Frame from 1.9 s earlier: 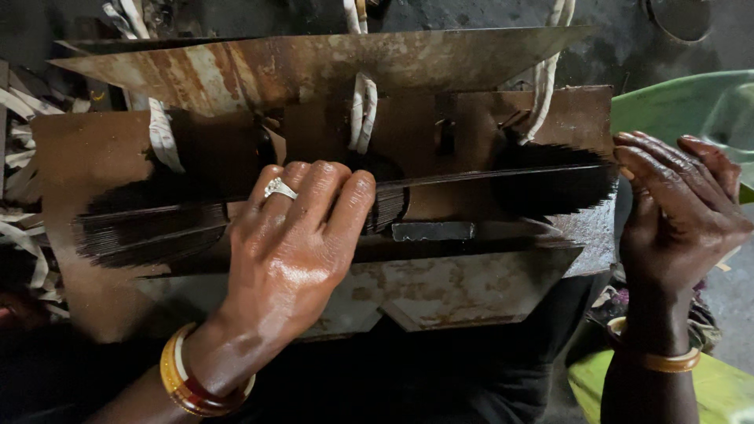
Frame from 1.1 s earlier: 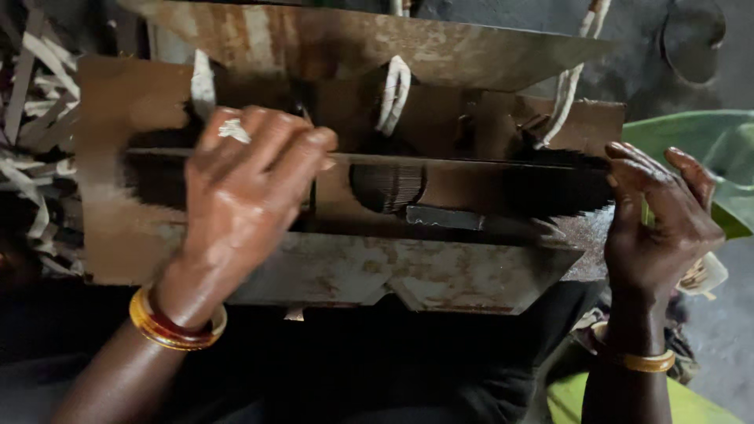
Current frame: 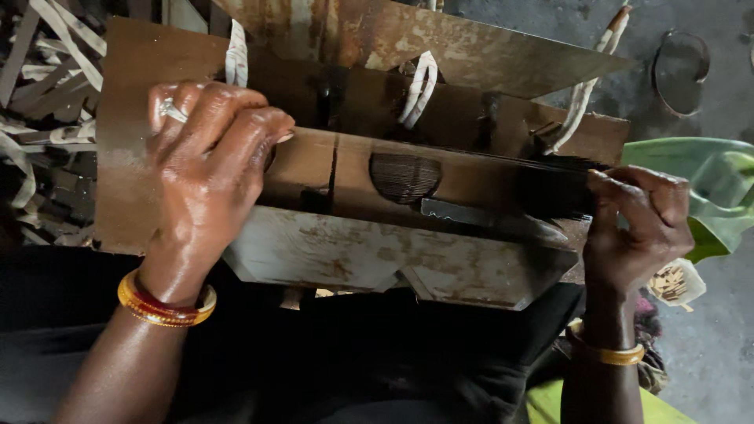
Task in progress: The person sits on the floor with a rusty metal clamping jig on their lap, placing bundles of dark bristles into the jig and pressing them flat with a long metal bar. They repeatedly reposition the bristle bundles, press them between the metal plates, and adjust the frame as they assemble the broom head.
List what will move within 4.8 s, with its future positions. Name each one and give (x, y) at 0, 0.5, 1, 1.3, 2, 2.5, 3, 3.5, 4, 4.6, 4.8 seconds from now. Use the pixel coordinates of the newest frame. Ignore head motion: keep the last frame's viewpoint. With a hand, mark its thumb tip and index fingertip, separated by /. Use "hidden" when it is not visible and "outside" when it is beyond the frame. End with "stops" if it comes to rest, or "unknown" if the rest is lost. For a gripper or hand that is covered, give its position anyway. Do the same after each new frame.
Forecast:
rust-speckled notched steel lamination sheet: (398, 249) (398, 249) (398, 249) (398, 249) (398, 252) (399, 249) (406, 256) (376, 154) (367, 130) (364, 135) (360, 136)
left hand: (275, 130)/(275, 132) (271, 123)/(267, 137) (278, 123)/(270, 138) (308, 158)/(292, 136) (389, 289)/(372, 220) (389, 290)/(379, 220) (343, 254)/(364, 230) (102, 91)/(100, 70) (96, 84)/(91, 55) (83, 71)/(79, 56) (85, 73)/(82, 65)
right hand: (605, 198)/(596, 186) (596, 191)/(584, 179) (589, 189)/(579, 183) (570, 195)/(571, 187) (421, 282)/(442, 226) (426, 288)/(447, 230) (489, 279)/(483, 248) (444, 190)/(445, 163) (439, 170)/(436, 134) (432, 176)/(430, 138) (430, 170)/(422, 135)

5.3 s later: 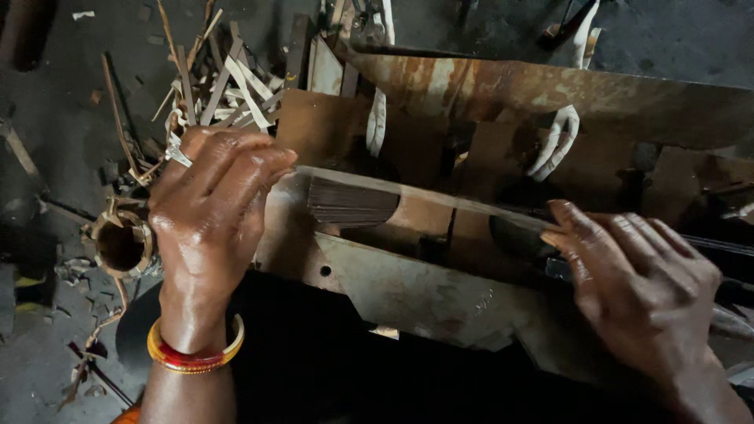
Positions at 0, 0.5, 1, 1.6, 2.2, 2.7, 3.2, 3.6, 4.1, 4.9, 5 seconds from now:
rust-speckled notched steel lamination sheet: (495, 212) (495, 254) (497, 254) (505, 222) (542, 219) stops
left hand: (281, 166)/(280, 156) (277, 196)/(276, 197) (267, 195)/(273, 191) (258, 180)/(263, 177) (287, 187)/(287, 181) (292, 183)/(285, 184) (300, 187)/(296, 182) (302, 182)/(297, 179) (305, 184)/(297, 178) (309, 182)/(303, 177) (313, 180)/(309, 178)
right hand: (561, 245)/(561, 206) (551, 299)/(537, 252) (548, 301)/(540, 252) (601, 281)/(587, 220) (625, 250)/(618, 208) (616, 240)/(619, 206) stops

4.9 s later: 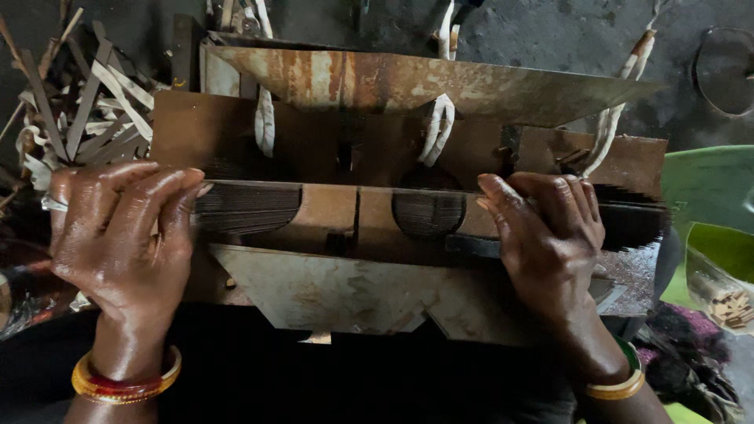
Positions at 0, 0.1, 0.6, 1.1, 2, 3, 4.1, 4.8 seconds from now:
grey notched steel lamination sheet: (426, 286) (426, 286) (426, 286) (426, 286) (426, 286) (426, 286) (424, 287) (400, 323)
left hand: (191, 186)/(182, 182) (195, 184)/(189, 182) (211, 179)/(212, 186) (220, 183)/(229, 188) (224, 183)/(234, 192) (288, 227)/(280, 198) (395, 343)/(391, 260) (370, 326)/(387, 303)
right hand: (492, 208)/(486, 177) (488, 207)/(488, 179) (519, 201)/(511, 191) (519, 202)/(518, 200) (523, 201)/(518, 196) (498, 250)/(513, 218) (441, 342)/(462, 270) (467, 336)/(468, 307)

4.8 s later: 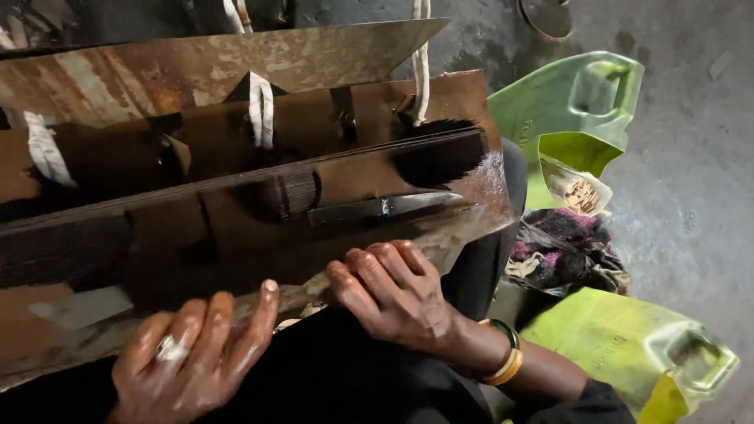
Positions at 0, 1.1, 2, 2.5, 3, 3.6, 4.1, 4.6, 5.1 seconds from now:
grey notched steel lamination sheet: (289, 300) (259, 195) (267, 193) (268, 191) (265, 189) (267, 182) (271, 191) (277, 178) (285, 167)
left hand: (257, 314)/(264, 285) (213, 161)/(302, 150) (233, 158)/(318, 137) (237, 161)/(317, 135) (250, 159)/(324, 134) (241, 145)/(320, 121) (261, 163)/(329, 136) (258, 157)/(325, 120) (245, 153)/(247, 151)
right hand: (345, 288)/(332, 260) (528, 119)/(510, 110) (532, 121)/(515, 114) (536, 116)/(519, 111) (542, 118)/(522, 109) (538, 125)/(521, 115) (540, 122)/(521, 114) (534, 130)/(519, 104) (527, 143)/(501, 108)

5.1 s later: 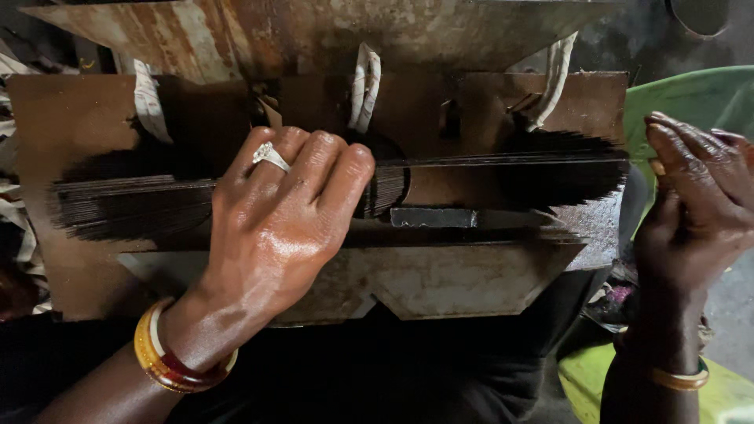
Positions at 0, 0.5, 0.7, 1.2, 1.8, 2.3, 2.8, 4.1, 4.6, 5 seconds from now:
grey notched steel lamination sheet: (371, 165) (365, 167) (357, 169) (351, 165) (347, 163) (347, 161) (347, 159) (351, 164) hidden hidden
left hand: (343, 158)/(347, 159) (335, 167)/(337, 151) (298, 166)/(282, 144) (196, 185)/(202, 180) (185, 189)/(186, 191) (179, 192)/(186, 195) (190, 180)/(198, 190) (361, 328)/(336, 238) (367, 317)/(337, 237) (317, 296)/(329, 270)
right hand: (674, 190)/(654, 141) (657, 169)/(643, 142) (624, 174)/(632, 156) (604, 182)/(584, 166) (558, 166)/(557, 164) (550, 164)/(551, 165) (541, 161)/(548, 167) (413, 313)/(413, 245) (411, 307)/(417, 242) (470, 271)/(465, 243)

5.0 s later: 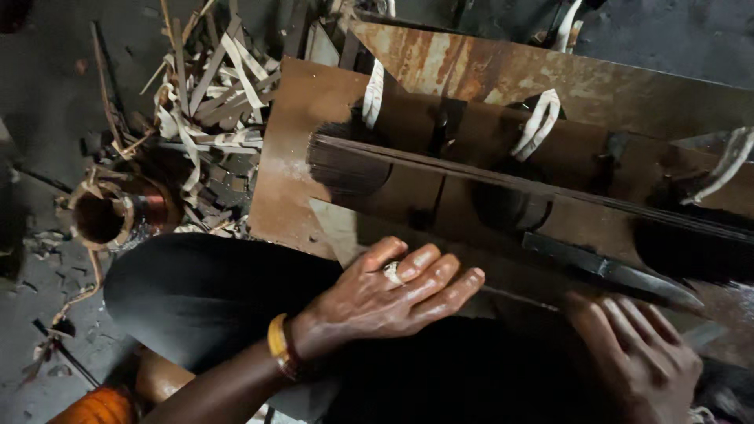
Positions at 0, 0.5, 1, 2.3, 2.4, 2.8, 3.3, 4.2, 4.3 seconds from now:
rust-mottled notched steel lamination sheet: (507, 289) (492, 193) (480, 177) (479, 181) (477, 174) (479, 179) (476, 192) (518, 186) (519, 185)
left hand: (442, 288)/(469, 266) (288, 125)/(288, 115) (281, 124)/(277, 115) (277, 112)/(279, 117) (260, 110)/(274, 112) (245, 112)/(265, 120) (230, 112)/(254, 122) (282, 144)/(301, 140) (287, 144)/(304, 137)
right hand: (583, 319)/(585, 290) (571, 243)/(580, 221) (577, 227)/(578, 195) (561, 213)/(550, 179) (559, 213)/(551, 177) (559, 206)/(547, 170) (543, 214)/(538, 192) (584, 212)/(572, 176) (580, 210)/(572, 175)

